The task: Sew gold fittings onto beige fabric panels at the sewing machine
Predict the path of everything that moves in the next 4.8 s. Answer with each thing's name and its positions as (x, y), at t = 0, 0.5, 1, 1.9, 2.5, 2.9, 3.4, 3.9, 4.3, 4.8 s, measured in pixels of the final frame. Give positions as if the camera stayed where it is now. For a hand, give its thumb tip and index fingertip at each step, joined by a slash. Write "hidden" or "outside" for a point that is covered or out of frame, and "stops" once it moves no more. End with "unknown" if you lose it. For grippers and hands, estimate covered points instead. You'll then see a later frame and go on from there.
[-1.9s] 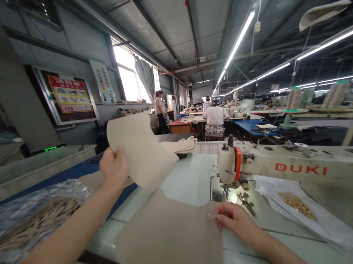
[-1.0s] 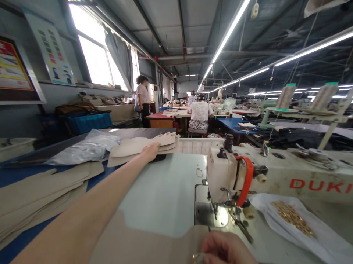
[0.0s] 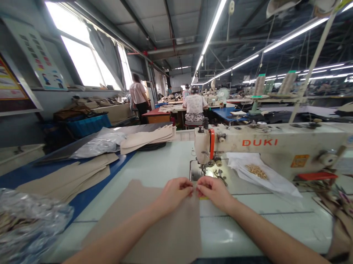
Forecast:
beige fabric panel: (148, 222) (148, 222) (149, 221) (148, 217) (156, 209) (155, 211) (154, 212) (154, 214) (153, 214) (153, 211)
gold ring fitting with beige loop: (195, 186) (195, 183) (201, 181) (205, 186) (203, 184) (198, 181) (201, 180) (202, 179) (202, 180) hidden
left hand: (192, 189)/(194, 192) (194, 185)/(196, 188) (190, 194)/(192, 182) (189, 184)/(187, 186) (193, 173)/(189, 181) (191, 172)/(188, 178) (198, 184)/(200, 188) stops
right hand: (195, 188)/(198, 189) (196, 185)/(196, 187) (202, 182)/(202, 184) (208, 191)/(210, 191) (203, 186)/(206, 188) (200, 183)/(202, 184) (203, 183)/(203, 184) (205, 183)/(204, 186) (215, 202)/(210, 201) (204, 198)/(204, 199)

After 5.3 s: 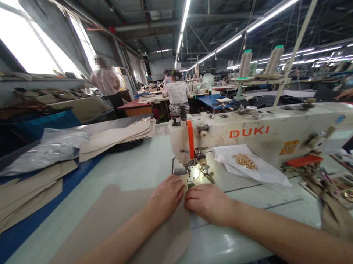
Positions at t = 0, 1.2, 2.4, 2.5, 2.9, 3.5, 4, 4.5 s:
beige fabric panel: (132, 227) (131, 223) (132, 226) (135, 222) (139, 216) (140, 212) (136, 213) (137, 213)
left hand: (184, 186)/(185, 191) (184, 183)/(186, 188) (186, 185)/(191, 184) (187, 182)/(192, 181) (187, 177)/(191, 178) (187, 177)/(191, 177) (186, 178)/(191, 176) (187, 181)/(189, 182)
right hand: (189, 210)/(190, 210) (188, 210)/(190, 210) (191, 194)/(190, 193) (192, 191)/(191, 190) (192, 187)/(191, 187) (192, 187)/(191, 187) (191, 191)/(190, 188) (191, 191)/(189, 192)

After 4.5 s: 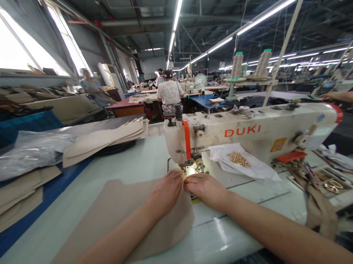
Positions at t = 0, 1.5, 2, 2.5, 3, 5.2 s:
beige fabric panel: (131, 219) (134, 216) (123, 237) outside outside outside
thread snips: (311, 172) (311, 172) (311, 172) (311, 172) (311, 172) (185, 199)
left hand: (183, 182)/(186, 183) (183, 179)/(187, 178) (178, 193)/(183, 190) (169, 214)/(177, 203) (171, 206)/(176, 199) (167, 191)/(169, 201)
right hand: (188, 192)/(186, 192) (187, 189)/(187, 190) (183, 203)/(185, 205) (187, 195)/(180, 190) (185, 197)/(185, 200) (185, 194)/(185, 215)

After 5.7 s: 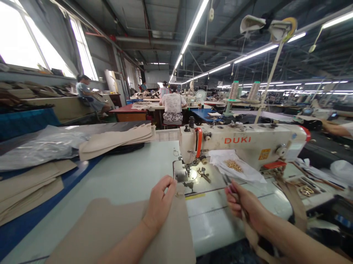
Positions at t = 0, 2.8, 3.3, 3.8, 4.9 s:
beige fabric panel: (127, 236) (117, 140) stops
beige fabric panel: (28, 177) (28, 177) outside outside (145, 224)
left hand: (176, 182)/(173, 194) (27, 194)/(10, 201) (45, 189)/(26, 192) outside unknown
right hand: (230, 180)/(229, 191) (181, 197)/(177, 197) (182, 196)/(178, 195) (181, 197)/(178, 198) (177, 216)/(170, 209)

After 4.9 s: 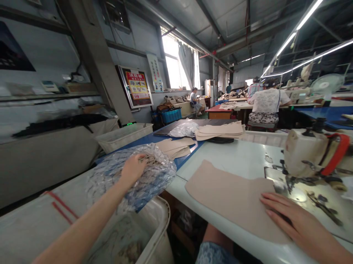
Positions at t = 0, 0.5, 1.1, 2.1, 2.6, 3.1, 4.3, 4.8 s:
beige fabric panel: (234, 197) (234, 197) (227, 192) (230, 177) (223, 184) stops
short beige strip: hidden (146, 161) (156, 147) hidden hidden hidden (273, 179) (277, 183)
left hand: (148, 161)/(150, 159) (148, 164)/(149, 165) (156, 153)/(158, 146) (263, 174)/(264, 177) (265, 174)/(265, 177) (264, 175)/(265, 177) (270, 180)/(271, 185) (276, 184)/(276, 187)

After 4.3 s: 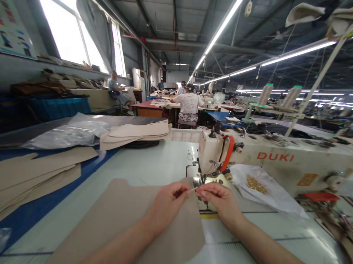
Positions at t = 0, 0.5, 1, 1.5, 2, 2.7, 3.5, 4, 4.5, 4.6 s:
short beige strip: (191, 190) (194, 194) (194, 199) (194, 197) (191, 202) (191, 198) stops
gold ring fitting: (197, 190) (200, 194) (196, 199) (197, 197) (195, 201) (194, 197) stops
left hand: (189, 193)/(190, 196) (193, 196)/(194, 198) (198, 202)/(193, 199) (198, 199)/(194, 198) (195, 204)/(192, 200) (191, 201)/(189, 199) (195, 200)/(191, 198) (192, 198)/(192, 196) (193, 198)/(194, 202) (193, 199)/(194, 203)
right hand: (200, 193)/(200, 192) (201, 194)/(200, 191) (197, 200)/(199, 199) (198, 196)/(199, 195) (196, 202)/(195, 201) (196, 202)/(196, 203) (198, 200)/(198, 203) (198, 198)/(197, 201) (199, 199)/(196, 203) (199, 200)/(196, 203)

